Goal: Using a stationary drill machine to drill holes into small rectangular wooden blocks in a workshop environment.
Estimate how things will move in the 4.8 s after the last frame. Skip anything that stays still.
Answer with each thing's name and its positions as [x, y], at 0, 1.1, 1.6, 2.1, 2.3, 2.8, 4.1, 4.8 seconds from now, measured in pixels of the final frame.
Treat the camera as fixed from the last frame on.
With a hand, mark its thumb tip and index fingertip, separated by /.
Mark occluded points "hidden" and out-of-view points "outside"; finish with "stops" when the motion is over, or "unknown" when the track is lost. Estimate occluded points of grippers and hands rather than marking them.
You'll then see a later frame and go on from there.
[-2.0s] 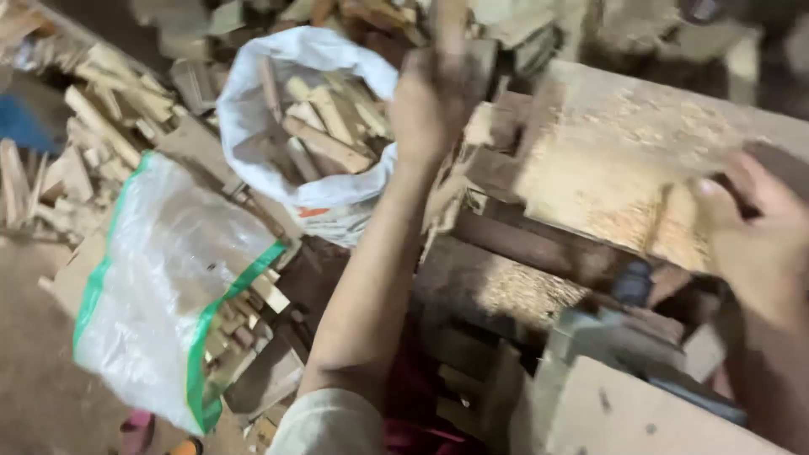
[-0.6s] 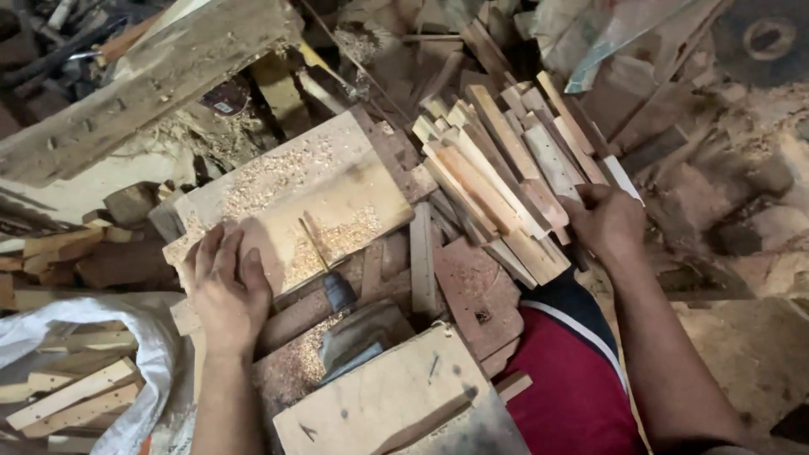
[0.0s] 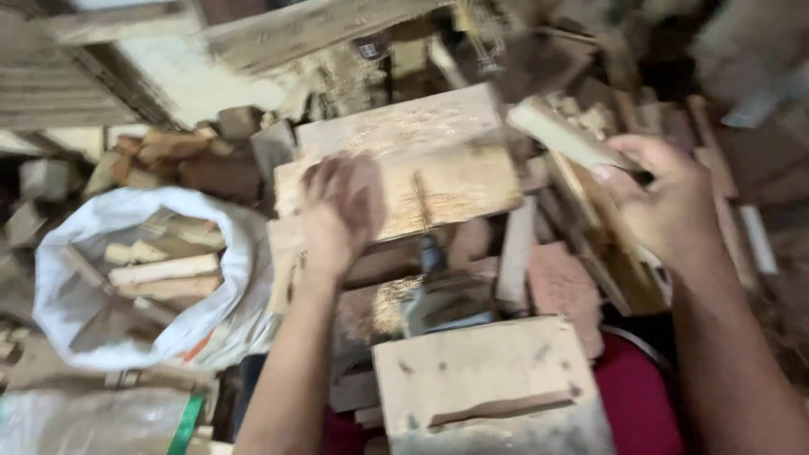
yellowish wooden block: [571, 139] [455, 160] [453, 161] [454, 160] [453, 161] [454, 161] [455, 167] [449, 180]
left hand: [359, 192]/[352, 164] [404, 191]/[394, 162] [400, 186]/[396, 170] [402, 192]/[394, 168] [402, 190]/[398, 169] [403, 192]/[397, 171] [409, 199]/[397, 190] [412, 220]/[399, 204]
right hand: [602, 169]/[610, 145] [451, 168]/[466, 145] [453, 164]/[466, 147] [450, 168]/[468, 144] [451, 168]/[467, 145] [451, 171]/[469, 146] [457, 170]/[468, 156] [454, 179]/[468, 164]

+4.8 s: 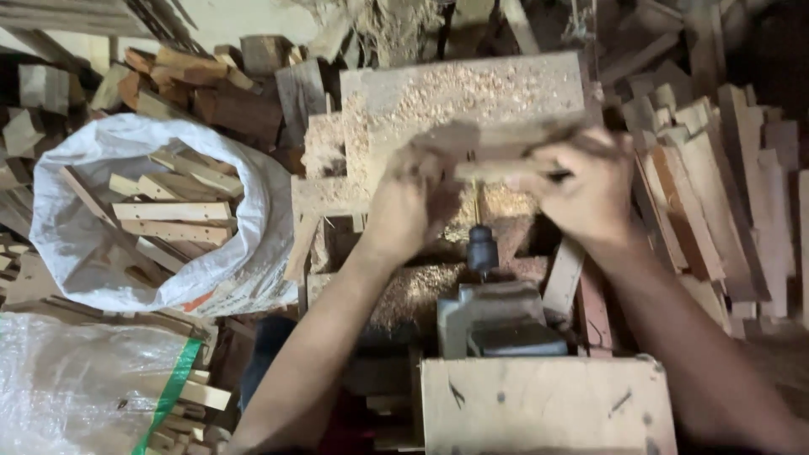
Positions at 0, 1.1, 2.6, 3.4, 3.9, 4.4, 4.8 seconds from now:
yellowish wooden block: [506, 168] [419, 156] [422, 158] [422, 165] [426, 178] [236, 96] [171, 245]
left hand: [454, 207]/[443, 187] [456, 165]/[440, 148] [448, 174]/[430, 160] [450, 182]/[432, 168] [447, 178]/[439, 178] [270, 113]/[246, 121] [225, 161]/[219, 175]
right hand: [512, 168]/[533, 153] [502, 157]/[499, 139] [500, 163]/[494, 136] [497, 166]/[493, 148] [499, 177]/[491, 158] [515, 141]/[522, 110] [519, 139]/[523, 110]

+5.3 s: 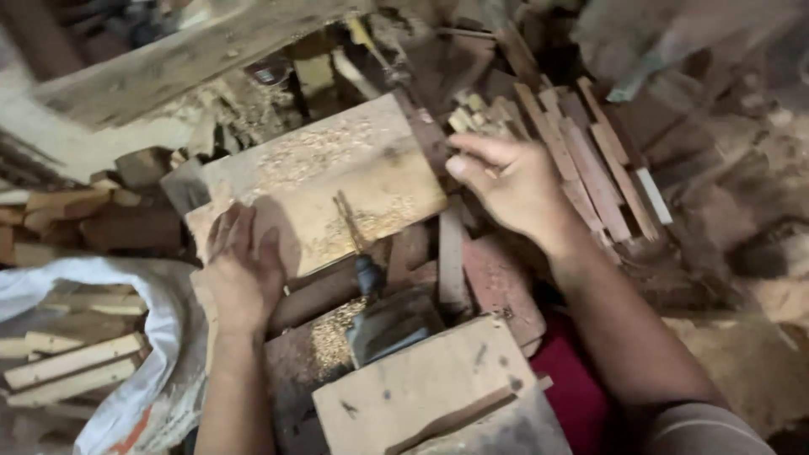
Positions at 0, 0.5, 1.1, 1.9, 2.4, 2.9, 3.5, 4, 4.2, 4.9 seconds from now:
orange-edged wooden block: [584, 164] [594, 168] [432, 143] [366, 172] [369, 173] [372, 173] [377, 176] [376, 171] [340, 178] [301, 206]
left hand: [271, 230]/[251, 207] [273, 224]/[256, 202] [270, 223]/[257, 207] [326, 210]/[325, 190] [331, 208]/[322, 189] [333, 214]/[322, 198] [330, 226]/[321, 193] [323, 214]/[315, 199] [273, 227]/[271, 206] [325, 203]/[303, 197]
right hand: [453, 159]/[450, 135] [596, 203]/[615, 199] [458, 161]/[464, 135] [380, 181]/[383, 156] [376, 182]/[386, 158] [381, 180]/[391, 155] [382, 185]/[398, 156] [381, 176]/[384, 156] [397, 169]/[385, 149] [365, 187]/[355, 173]

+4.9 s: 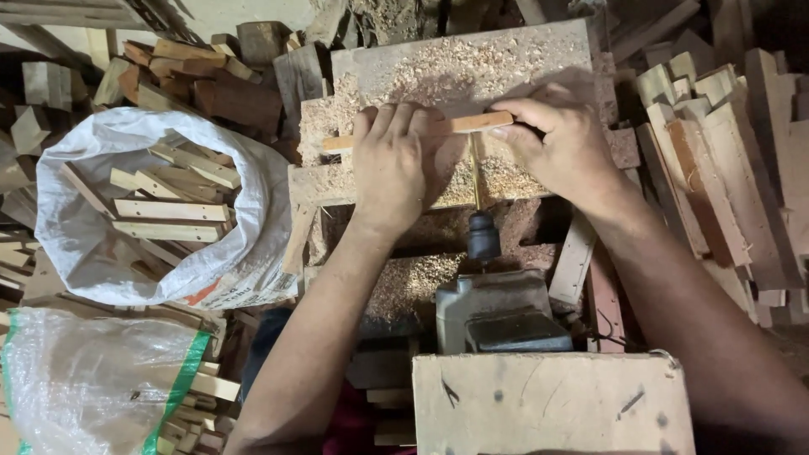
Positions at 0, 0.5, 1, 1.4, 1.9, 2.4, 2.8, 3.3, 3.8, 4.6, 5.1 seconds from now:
orange-edged wooden block: [418, 131] [418, 135] [417, 137] [417, 139] [424, 144] [135, 176] [162, 231] stops
light tan wooden block: hidden hidden hidden hidden hidden hidden hidden outside outside [503, 127] [513, 119]
left hand: [452, 138]/[430, 122] [458, 141]/[431, 129] [449, 147]/[425, 131] [454, 145]/[428, 137] [456, 162]/[433, 143] [151, 174]/[141, 186] [341, 138]/[325, 115] [375, 149]/[365, 119] [378, 147]/[370, 117] [417, 125]/[423, 109] [449, 143]/[459, 125]
right hand: [503, 132]/[499, 112] [504, 133]/[502, 113] [506, 136]/[501, 121] [509, 134]/[501, 118] [509, 142]/[500, 117] [532, 112]/[536, 77] [517, 138]/[523, 102] outside [801, 233]/outside [567, 139]/[562, 127] [521, 145]/[528, 103]

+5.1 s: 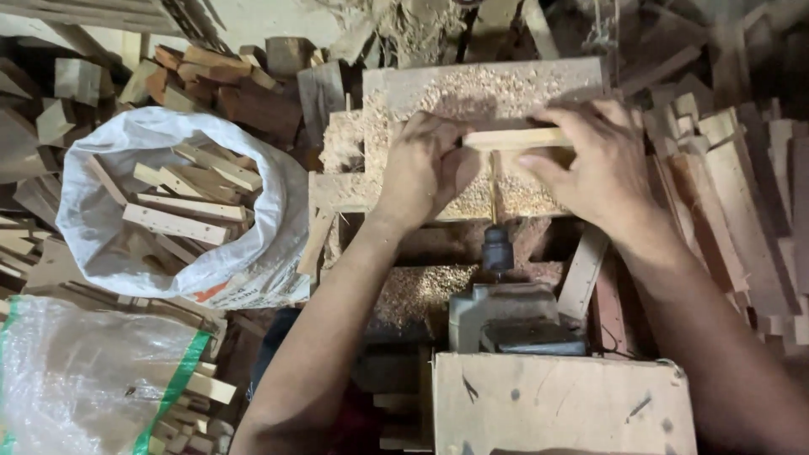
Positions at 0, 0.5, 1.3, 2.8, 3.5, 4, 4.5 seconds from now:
light tan wooden block: [525, 138] [538, 141] [538, 142] [452, 144] [440, 148] stops
left hand: [463, 156]/[473, 140] [470, 154]/[480, 138] [447, 178]/[472, 145] [477, 151]/[460, 135] [478, 160]/[458, 140] [482, 154]/[460, 140] [470, 182]/[462, 144]
right hand: [530, 163]/[539, 124] [529, 151]/[551, 131] [521, 154]/[554, 135] [514, 150]/[509, 132] [506, 149]/[506, 132] [507, 151]/[505, 131] [508, 155]/[507, 138]

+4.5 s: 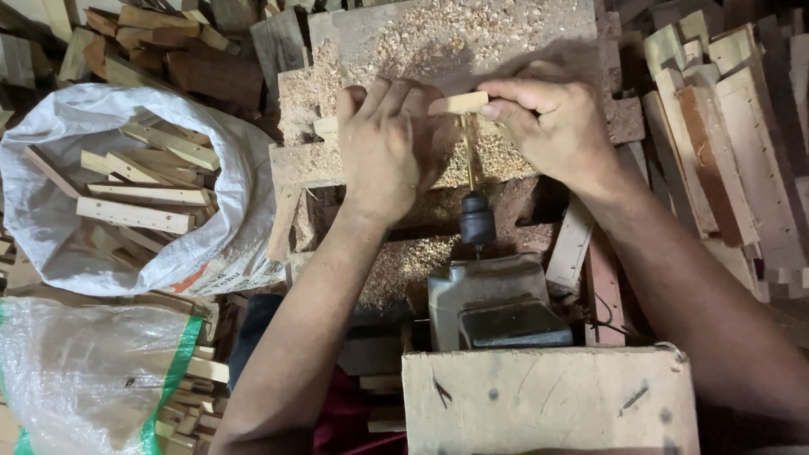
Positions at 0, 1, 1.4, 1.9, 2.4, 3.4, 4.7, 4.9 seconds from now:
light tan wooden block: [402, 114] [94, 173] [131, 214] stops
white-faced wooden block: hidden hidden hidden hidden outside outside [521, 98] [521, 99]
left hand: [447, 142]/[434, 99] [138, 132]/[120, 142] [380, 141]/[372, 87] [381, 128]/[365, 89] [378, 131]/[363, 97] [375, 127]/[365, 97] [451, 127]/[455, 109] [452, 130]/[449, 124]
right hand: [488, 108]/[486, 87] [532, 78]/[530, 50] [535, 111]/[547, 76] outside outside outside [512, 115]/[540, 83] [512, 117]/[542, 83]

